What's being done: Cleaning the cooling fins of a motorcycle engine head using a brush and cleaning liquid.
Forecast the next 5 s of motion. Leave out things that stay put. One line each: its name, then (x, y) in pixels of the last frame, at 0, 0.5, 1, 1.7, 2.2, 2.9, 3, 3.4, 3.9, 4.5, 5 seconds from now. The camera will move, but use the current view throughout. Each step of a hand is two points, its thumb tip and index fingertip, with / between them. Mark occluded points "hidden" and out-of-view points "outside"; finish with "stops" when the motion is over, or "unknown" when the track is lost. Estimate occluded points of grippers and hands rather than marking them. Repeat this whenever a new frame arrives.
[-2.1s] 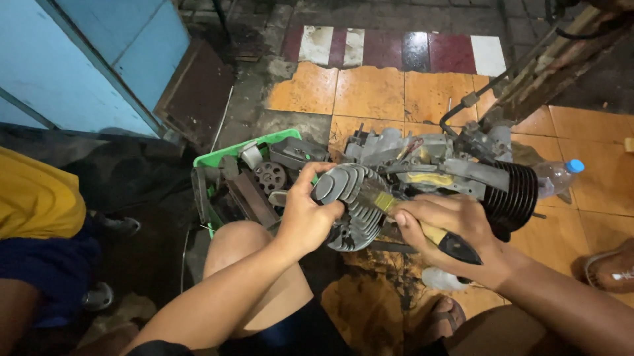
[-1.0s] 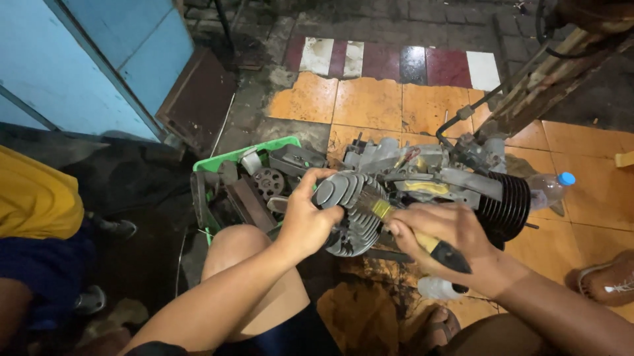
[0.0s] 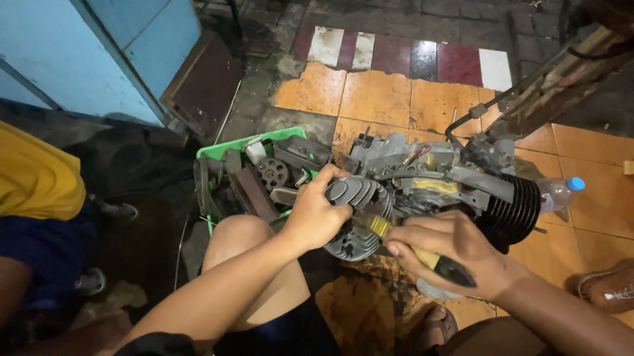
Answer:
grey finned cylinder head: (359, 217) (359, 216) (359, 213) (358, 211) (357, 206) (361, 165) (364, 164) (390, 173) (394, 171) (368, 163) (346, 152)
paintbrush with yellow and black handle: (412, 248) (418, 236) (421, 233) (426, 231) (427, 222) (407, 134) (411, 128) (436, 128) (439, 129) (465, 121) (411, 184)
left hand: (347, 207)/(347, 186) (347, 209)/(348, 179) (344, 209)/(347, 175) (345, 210)/(349, 176) (343, 203)/(345, 171) (329, 176)/(328, 148) (335, 182)/(339, 156) (348, 186)/(358, 182) (336, 165)/(346, 156) (345, 177)/(333, 164) (339, 163)/(325, 159)
right hand: (395, 237)/(387, 239) (400, 235)/(387, 231) (404, 230)/(387, 225) (405, 231)/(388, 228) (412, 227)/(404, 222) (383, 143)/(408, 138) (381, 151)/(415, 137) (406, 146)/(436, 126) (411, 137)/(438, 123) (461, 126)/(448, 118) (402, 178)/(391, 167)

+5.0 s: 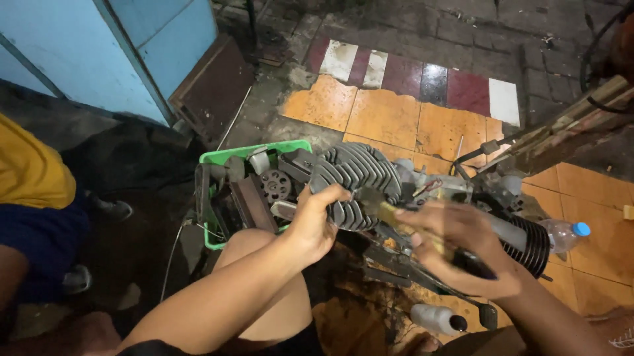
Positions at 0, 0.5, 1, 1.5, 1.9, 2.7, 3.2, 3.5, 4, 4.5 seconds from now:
grey finned cylinder head: (356, 186) (353, 191) (349, 191) (349, 195) (350, 193) (351, 189) (337, 181) (336, 176) (337, 179) (333, 171)
paintbrush with yellow and black handle: (423, 233) (424, 230) (420, 230) (437, 240) (437, 240) (433, 265) (404, 259) (412, 263) (415, 257) (448, 245)
left hand: (348, 198)/(333, 190) (347, 201)/(330, 186) (341, 203)/(331, 183) (341, 206)/(328, 179) (342, 205)/(319, 176) (343, 200)/(332, 181) (329, 190)/(315, 187) (327, 187)/(317, 180) (327, 190)/(320, 182) (316, 184)/(319, 176)
right hand: (414, 225)/(404, 214) (407, 229)/(414, 235) (412, 232)/(393, 219) (430, 236)/(423, 226) (430, 238)/(414, 218) (422, 261)/(402, 248) (400, 259)/(386, 247) (403, 266)/(385, 243) (406, 258)/(387, 238) (448, 243)/(426, 225)

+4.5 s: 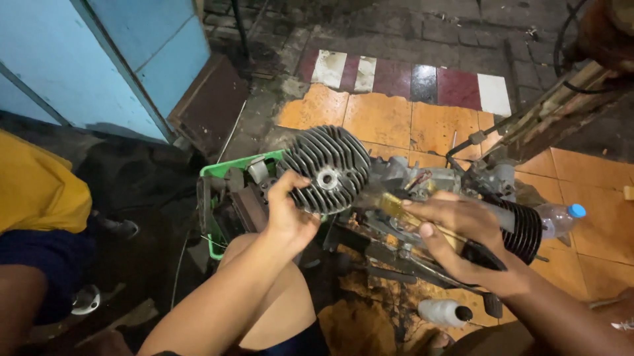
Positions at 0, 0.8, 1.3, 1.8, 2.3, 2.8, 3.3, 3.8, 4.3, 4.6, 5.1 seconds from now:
grey finned cylinder head: (324, 170) (348, 174) (390, 176) (383, 180) (383, 187) (360, 198) (362, 190) (358, 191) (356, 169) (354, 168) (350, 163)
paintbrush with yellow and black handle: (433, 228) (378, 186) (456, 175) (455, 179) (469, 192) (502, 211) (470, 197) (471, 181) (472, 178) (468, 192) (459, 178)
left hand: (309, 183)/(311, 176) (345, 188)/(340, 188) (350, 179)/(340, 157) (374, 189)/(361, 169) (374, 186)/(373, 167) (343, 197)/(366, 176) (345, 185)/(368, 183) (348, 171)/(380, 185) (354, 168)/(376, 175) stops
right hand: (433, 226)/(411, 211) (352, 230)/(371, 213) (409, 214)/(447, 211) (413, 197)/(454, 197) (417, 208)/(451, 192) (512, 207)/(477, 193) (474, 187)/(442, 186) (471, 177)/(448, 171) (478, 181)/(454, 171) (465, 194)/(454, 172) (449, 199)/(442, 179)

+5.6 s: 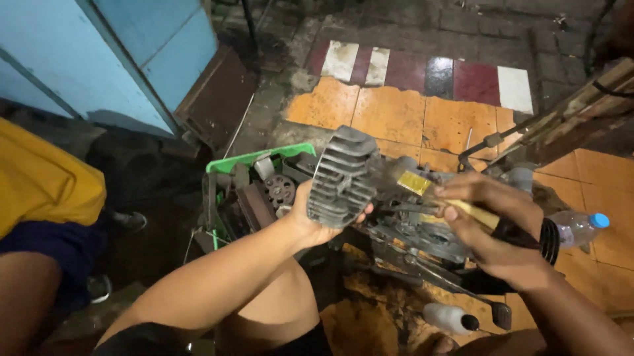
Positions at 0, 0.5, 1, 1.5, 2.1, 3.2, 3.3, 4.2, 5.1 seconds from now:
paintbrush with yellow and black handle: (456, 205) (450, 208) (455, 206) (468, 205) (473, 232) (463, 222) (465, 215) (464, 217) (435, 236)
left hand: (339, 179)/(366, 183) (334, 182)/(364, 187) (333, 185)/(361, 192) (341, 187)/(375, 195) (339, 185)/(370, 191) (339, 185)/(368, 190) (339, 185)/(368, 189) (334, 176)/(347, 165) (328, 165)/(328, 154)
right hand: (448, 215)/(441, 205) (442, 213)/(433, 203) (442, 205)/(435, 198) (457, 209)/(450, 205) (467, 229)/(457, 221) (454, 217)/(453, 224) (455, 221)/(445, 214) (475, 230)/(463, 238) (428, 244)/(415, 228)

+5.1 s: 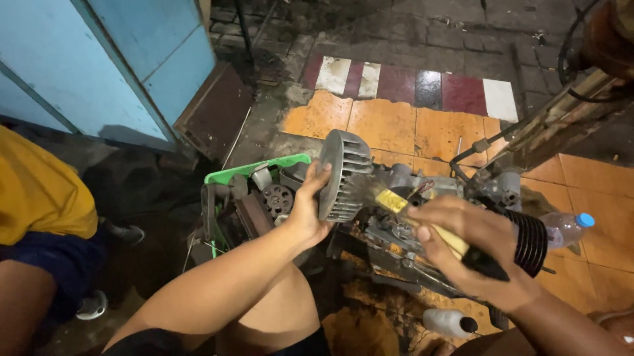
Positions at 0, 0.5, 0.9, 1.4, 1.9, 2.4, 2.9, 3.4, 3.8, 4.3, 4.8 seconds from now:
grey finned cylinder head: (345, 176) (348, 183) (344, 184) (340, 192) (341, 183) (338, 190) (345, 189) (388, 217) (380, 210) (357, 191) (343, 182)
paintbrush with yellow and black handle: (430, 226) (455, 201) (464, 215) (460, 215) (446, 212) (454, 230) (444, 171) (429, 167) (429, 175) (482, 191) (428, 232)
left hand: (328, 168)/(327, 159) (332, 176)/(340, 164) (343, 185)/(370, 179) (339, 185)/(370, 185) (340, 179)/(374, 184) (336, 180)/(372, 190) (342, 189)/(374, 195) (372, 214)/(398, 227) (384, 219)/(381, 208) (346, 189)/(360, 185) (330, 176)/(333, 174)
right hand: (424, 234)/(412, 219) (451, 207)/(447, 211) (455, 209)/(443, 200) (451, 223)/(437, 215) (442, 214)/(426, 205) (445, 222)/(430, 216) (433, 184)/(429, 173) (385, 211)/(419, 181) (388, 199)/(420, 174) (486, 195)/(470, 165) (422, 218)/(411, 213)

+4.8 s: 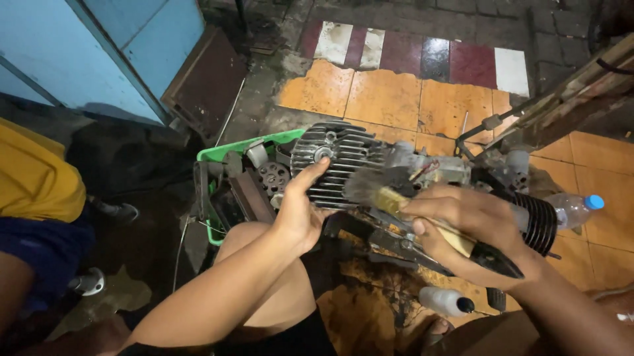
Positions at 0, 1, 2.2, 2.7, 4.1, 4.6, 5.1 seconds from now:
grey finned cylinder head: (338, 165) (342, 171) (357, 194) (360, 206) (368, 207) (366, 207) (361, 198)
paintbrush with yellow and black handle: (432, 224) (448, 205) (439, 197) (452, 214) (440, 213) (448, 212) (451, 203)
left hand: (324, 159)/(328, 156) (334, 168)/(290, 181) (354, 187)/(305, 181) (360, 193)/(309, 183) (363, 195)/(315, 189) (364, 194)/(313, 191) (356, 186)/(302, 186)
right hand: (426, 209)/(414, 204) (427, 199)/(417, 188) (433, 218)/(420, 187) (439, 226)/(419, 212) (427, 223)/(417, 205) (434, 224)/(423, 206) (435, 216)/(422, 199)

